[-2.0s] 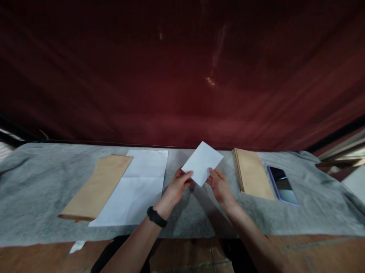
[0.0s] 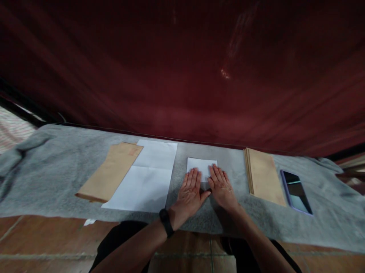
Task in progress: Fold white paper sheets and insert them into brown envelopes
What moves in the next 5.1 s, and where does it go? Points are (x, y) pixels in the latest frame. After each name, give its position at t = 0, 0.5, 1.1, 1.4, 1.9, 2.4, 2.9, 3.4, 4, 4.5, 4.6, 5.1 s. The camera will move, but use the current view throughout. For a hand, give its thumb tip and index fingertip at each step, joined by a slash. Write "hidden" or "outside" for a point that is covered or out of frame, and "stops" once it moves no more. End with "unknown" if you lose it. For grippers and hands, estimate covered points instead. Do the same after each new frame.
left hand: (209, 193)/(202, 173) (206, 196)/(199, 176) (203, 189)/(199, 175) (205, 179)/(200, 166) (201, 175)/(195, 161) (196, 175)/(194, 161) (199, 176)/(198, 163) (205, 189)/(201, 171) (203, 186)/(197, 170) (203, 184)/(203, 174) (202, 183)/(204, 174) (202, 178)/(206, 168)
right hand: (210, 181)/(209, 168) (208, 181)/(208, 168) (207, 180)/(203, 168) (208, 179)/(205, 166) (209, 177)/(210, 164) (202, 176)/(201, 164) (207, 177)/(207, 164) (213, 177)/(213, 165) (220, 175)/(219, 168) (217, 173)/(218, 172) (217, 172)/(219, 172) (222, 165)/(216, 163)

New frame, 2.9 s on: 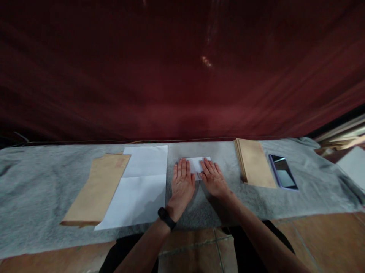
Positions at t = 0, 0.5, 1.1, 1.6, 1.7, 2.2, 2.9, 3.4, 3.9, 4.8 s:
left hand: (194, 176)/(191, 163) (202, 187)/(195, 170) (199, 184)/(191, 170) (199, 182)/(198, 172) (198, 182)/(198, 173) (197, 178)/(200, 167) (204, 181)/(206, 183) (201, 178)/(197, 165) (192, 176)/(189, 163) (108, 181)/(90, 181)
right hand: (202, 175)/(200, 162) (208, 173)/(206, 162) (214, 170)/(213, 163) (211, 169)/(212, 168) (211, 169)/(212, 167) (214, 162)/(209, 160) (206, 172)/(208, 175) (206, 170)/(204, 161) (199, 181)/(196, 169) (204, 180)/(204, 166)

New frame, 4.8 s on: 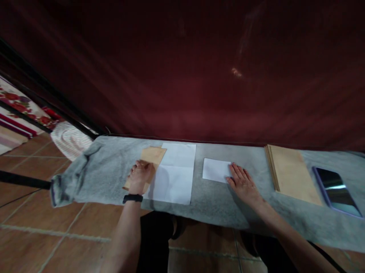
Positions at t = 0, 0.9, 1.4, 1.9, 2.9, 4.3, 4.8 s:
brown envelope: (146, 167) (168, 158) (170, 165) (172, 169) (175, 176) stops
left hand: (152, 164)/(141, 163) (165, 165)/(161, 162) (172, 173)/(168, 167) unknown

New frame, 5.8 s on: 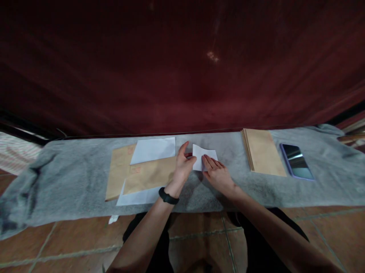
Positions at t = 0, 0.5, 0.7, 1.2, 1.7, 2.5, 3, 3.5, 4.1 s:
folded white paper: (204, 159) (213, 154) (211, 158) (212, 163) (212, 164) (215, 161) stops
brown envelope: (152, 174) (152, 174) (152, 174) (152, 174) (154, 175) (159, 174) (167, 176) (179, 170) (187, 169)
left hand: (196, 156)/(188, 142) (203, 162)/(193, 148) (199, 164)/(192, 145) (188, 173)/(186, 148) (172, 186)/(174, 157) (177, 161)/(181, 155) (181, 159)/(182, 155) (194, 180)/(193, 150) (203, 183)/(202, 153)
right hand: (206, 170)/(202, 158) (217, 156)/(214, 154) (220, 156)/(220, 155) (226, 163)/(225, 161) (226, 163)/(227, 159) (193, 172)/(190, 164) (189, 176)/(188, 177) (201, 167)/(198, 167) (207, 165)/(204, 164)

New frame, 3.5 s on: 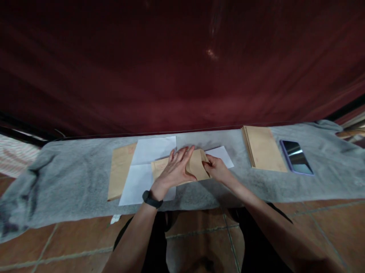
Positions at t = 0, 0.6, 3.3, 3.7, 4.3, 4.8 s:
folded white paper: (217, 158) (217, 158) (217, 158) (213, 161) (218, 151) (212, 152)
brown envelope: (181, 168) (190, 166) (191, 170) (178, 163) (176, 162) (173, 159)
left hand: (196, 177)/(194, 148) (205, 181)/(204, 151) (192, 181)/(201, 160) (181, 175)/(182, 149) (179, 175)/(178, 149) (178, 168)/(174, 145)
right hand: (203, 165)/(199, 165) (209, 163)/(206, 161) (213, 173)/(208, 170) (223, 156)/(226, 152) (228, 150)/(230, 150) (225, 151)/(225, 152)

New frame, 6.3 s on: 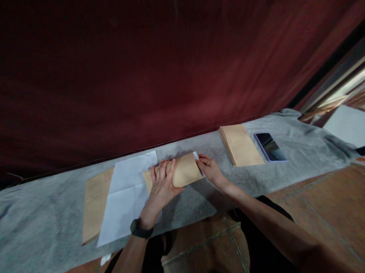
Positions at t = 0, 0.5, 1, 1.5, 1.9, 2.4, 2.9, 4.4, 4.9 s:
brown envelope: (174, 173) (175, 174) (175, 171) (181, 155) (179, 158) (181, 159) (181, 160) stops
left hand: (182, 185)/(174, 160) (182, 184)/(176, 161) (182, 183)/(175, 160) (179, 171)/(161, 156) (192, 179)/(187, 172) (182, 183)/(168, 168) (182, 184)/(173, 168) (183, 185)/(175, 167) (180, 184)/(180, 171)
right hand: (196, 160)/(194, 168) (196, 167)/(192, 171) (198, 166)/(196, 157) (201, 162)/(200, 158) (196, 168)/(195, 163) (199, 176)/(198, 172) (194, 175)/(197, 174) (194, 177)/(192, 165) (196, 180)/(188, 169)

